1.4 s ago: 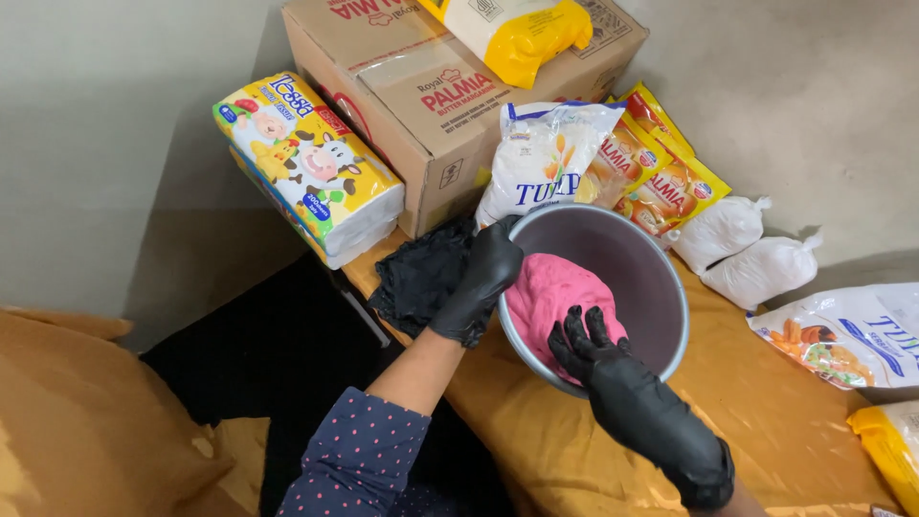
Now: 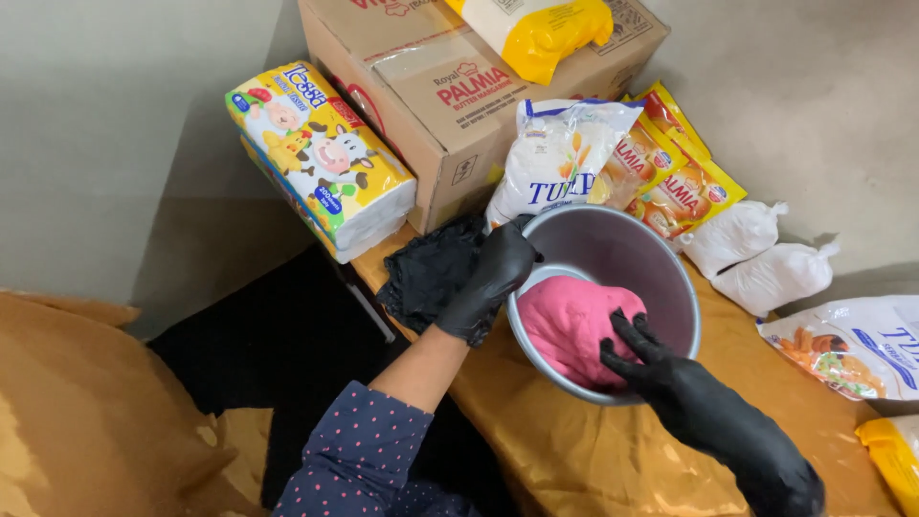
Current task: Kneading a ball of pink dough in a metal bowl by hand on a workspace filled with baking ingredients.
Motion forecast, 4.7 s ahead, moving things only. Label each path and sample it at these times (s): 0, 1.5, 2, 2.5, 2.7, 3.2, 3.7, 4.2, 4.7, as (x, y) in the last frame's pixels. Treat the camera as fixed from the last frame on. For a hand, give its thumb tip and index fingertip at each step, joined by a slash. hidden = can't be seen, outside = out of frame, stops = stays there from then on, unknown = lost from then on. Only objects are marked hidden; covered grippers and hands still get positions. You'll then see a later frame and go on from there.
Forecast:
pink dough: (579, 327) (566, 288) (570, 287) (572, 287) (594, 278) (569, 296) (574, 283) (562, 306) (573, 307)
left hand: (541, 253)/(544, 228) (538, 248)/(549, 215) (542, 242)/(545, 215) (541, 238)/(544, 213) (540, 241)/(543, 215) (543, 241)/(540, 221) (576, 210)/(561, 218) (541, 230)/(539, 223) (550, 224)/(550, 223)
right hand: (645, 375)/(599, 349) (534, 320)/(565, 247) (585, 374)/(540, 332) (565, 311)/(585, 283) (606, 264)/(621, 238) (588, 328)/(585, 287) (546, 331)/(542, 300) (532, 307)/(538, 250) (601, 354)/(593, 357)

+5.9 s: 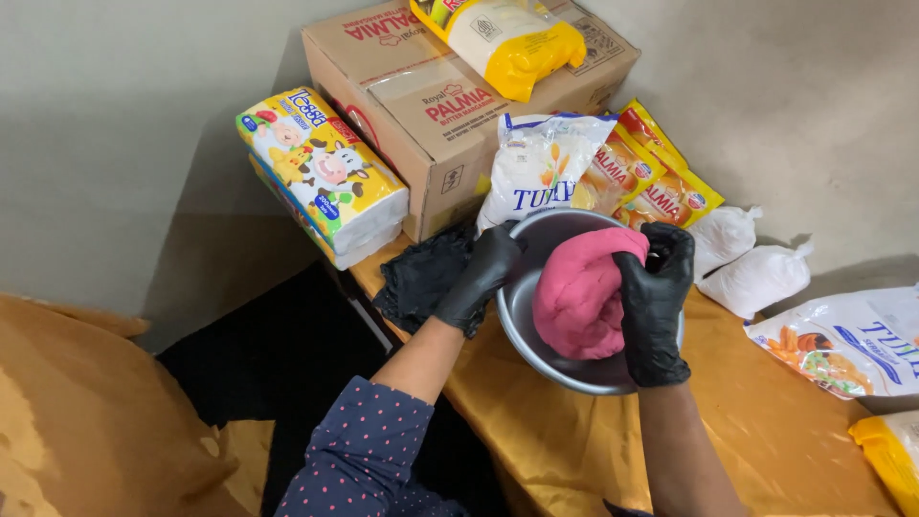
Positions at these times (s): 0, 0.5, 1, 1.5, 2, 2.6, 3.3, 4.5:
pink dough: (586, 293) (562, 299) (559, 305) (565, 310) (562, 288) (560, 287) (562, 307) (567, 309)
left hand: (531, 239)/(524, 229) (532, 240)/(524, 234) (548, 219)/(540, 223) (521, 248)/(530, 228) (524, 249)/(527, 229) (527, 244)/(533, 230) (529, 249)/(531, 237) (560, 219)/(541, 231)
right hand: (615, 248)/(648, 229) (559, 352)/(571, 338) (512, 269)/(551, 260) (570, 289)/(599, 272) (570, 340)/(571, 306) (581, 280)/(587, 273) (562, 294)/(559, 278) (571, 350)/(538, 317)

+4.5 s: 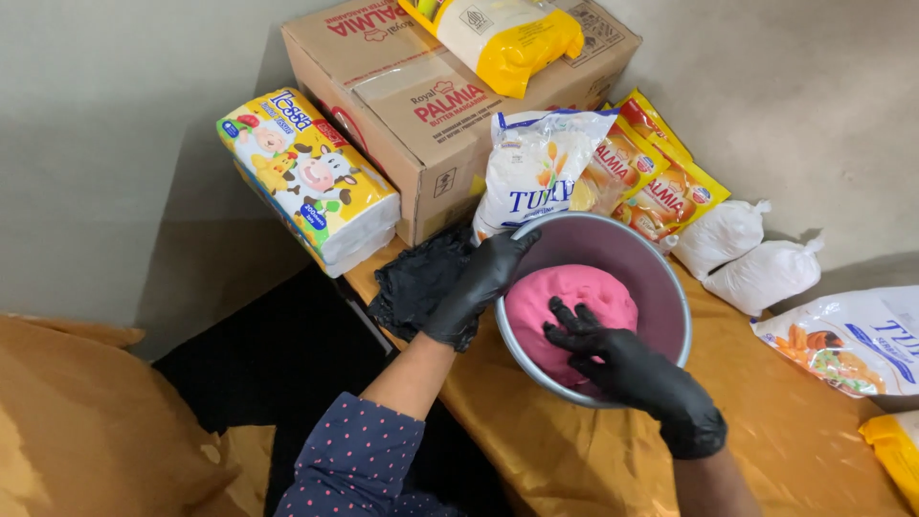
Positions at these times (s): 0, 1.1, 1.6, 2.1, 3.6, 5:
left hand: (560, 219)/(540, 230) (526, 243)/(531, 224) (521, 244)/(525, 227) (556, 300)/(565, 283) (561, 355)/(543, 332) (553, 251)/(542, 217)
right hand: (573, 357)/(538, 323) (579, 297)/(594, 269) (579, 367)/(577, 290) (619, 351)/(607, 307) (619, 355)/(595, 331) (576, 276)/(594, 253)

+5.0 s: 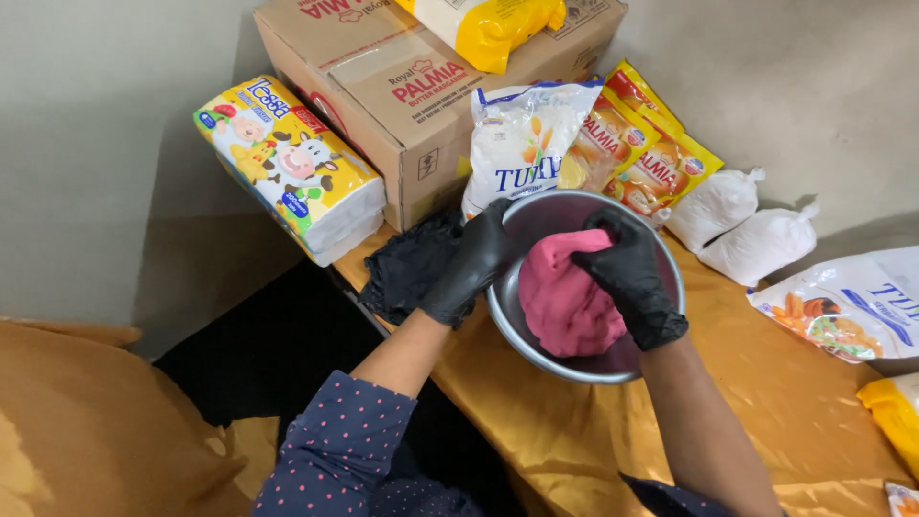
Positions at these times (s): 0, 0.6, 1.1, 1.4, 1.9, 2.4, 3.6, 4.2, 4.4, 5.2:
pink dough: (570, 293) (560, 279) (560, 271) (561, 278) (565, 287) (562, 284) (609, 276) (570, 279) stops
left hand: (540, 232)/(529, 199) (520, 227)/(524, 194) (541, 196)/(533, 200) (527, 201)/(527, 194) (527, 220)/(527, 209) (531, 213)/(527, 200) (509, 231)/(527, 206) (515, 228)/(522, 215) (551, 288)/(563, 284) (564, 292)/(554, 275)
right hand: (565, 256)/(582, 232) (590, 321)/(587, 281) (558, 291)/(559, 265) (513, 287)/(513, 246) (576, 346)/(566, 327) (585, 265)/(606, 233) (640, 254)/(676, 252) (589, 334)/(576, 320) (572, 326)/(569, 313) (583, 294)/(578, 280)

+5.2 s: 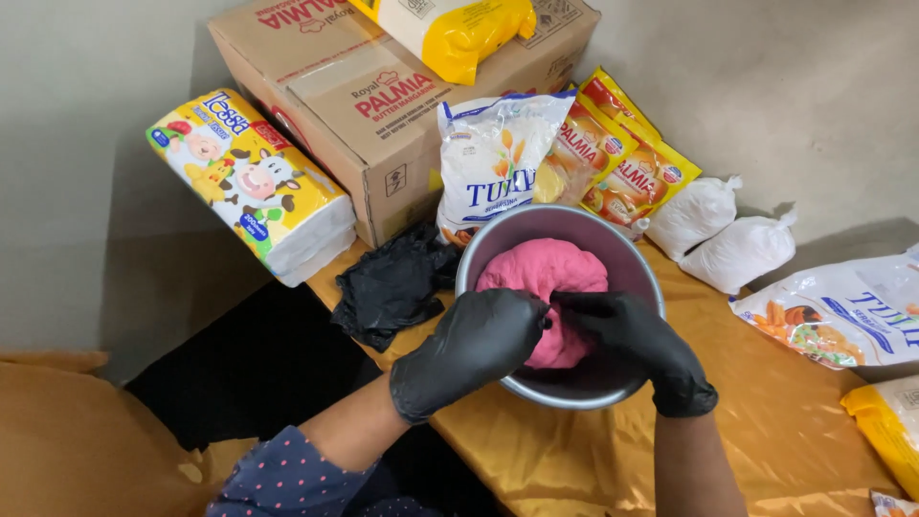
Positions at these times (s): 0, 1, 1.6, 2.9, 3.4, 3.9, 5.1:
pink dough: (544, 294) (553, 311) stops
left hand: (538, 312)/(529, 293) (562, 317)/(564, 253) (515, 367)/(573, 249) (553, 362)/(567, 263) (546, 322)/(557, 260) (539, 318)/(544, 268) (543, 323)/(549, 247)
right hand: (558, 313)/(554, 297) (568, 271)/(580, 256) (541, 365)/(573, 239) (551, 387)/(569, 267) (568, 276)/(608, 269) (570, 337)/(573, 272) (557, 343)/(576, 283)

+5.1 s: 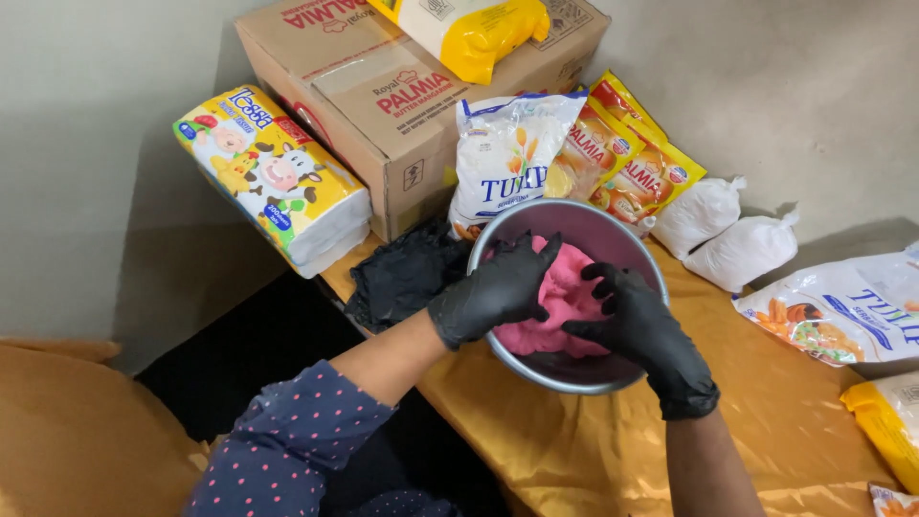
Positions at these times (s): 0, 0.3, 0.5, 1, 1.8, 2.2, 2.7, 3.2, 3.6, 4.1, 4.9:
pink dough: (556, 299) (554, 294) (560, 296) (545, 294) (552, 292) (623, 259) (541, 292) (538, 288) (534, 302) (565, 314) (550, 283)
left hand: (550, 313)/(556, 239) (561, 300)/(566, 247) (583, 265)/(588, 260) (551, 263)/(544, 223) (498, 227)/(492, 206) (486, 255)/(503, 218) (506, 242)/(512, 207) (507, 231)/(513, 205) (504, 220)/(502, 208) (500, 245)/(513, 210) (505, 242)/(519, 205)
right hand: (565, 332)/(583, 274) (555, 316)/(586, 255) (605, 280)/(635, 289) (557, 326)/(569, 245) (509, 290)/(522, 252) (653, 233)/(683, 211) (575, 353)/(565, 298) (576, 296)/(573, 268) (487, 292)/(501, 233) (570, 284)/(604, 271) (537, 346)/(538, 335)

